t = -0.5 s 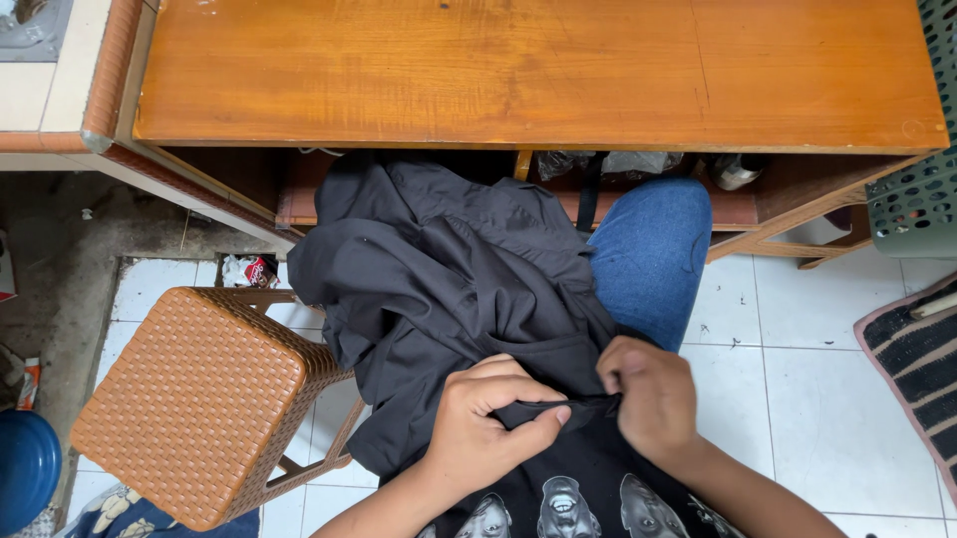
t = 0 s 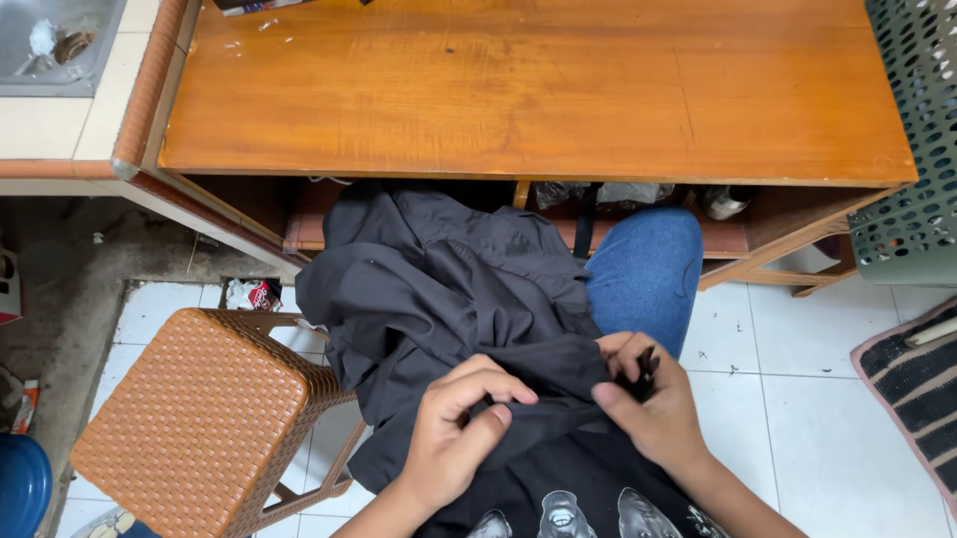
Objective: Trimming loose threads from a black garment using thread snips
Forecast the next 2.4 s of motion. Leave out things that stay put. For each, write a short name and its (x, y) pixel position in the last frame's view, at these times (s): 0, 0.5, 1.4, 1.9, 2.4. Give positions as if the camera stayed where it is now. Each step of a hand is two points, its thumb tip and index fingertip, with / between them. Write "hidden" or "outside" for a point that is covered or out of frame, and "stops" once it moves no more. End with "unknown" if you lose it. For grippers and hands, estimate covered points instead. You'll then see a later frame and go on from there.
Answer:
black garment: (453, 326) (468, 341) (461, 319) (471, 337) (470, 328)
black thread snips: (644, 374) (725, 348) (699, 344) (702, 311) (679, 306)
left hand: (507, 410)/(534, 403) outside/(570, 515) (526, 304)/(539, 317) (587, 527)/(627, 515) (562, 366)/(550, 354)
right hand: (613, 372)/(641, 383) (660, 335)/(701, 368) (638, 332)/(679, 361) (657, 297)/(688, 327) (613, 345)/(664, 326)

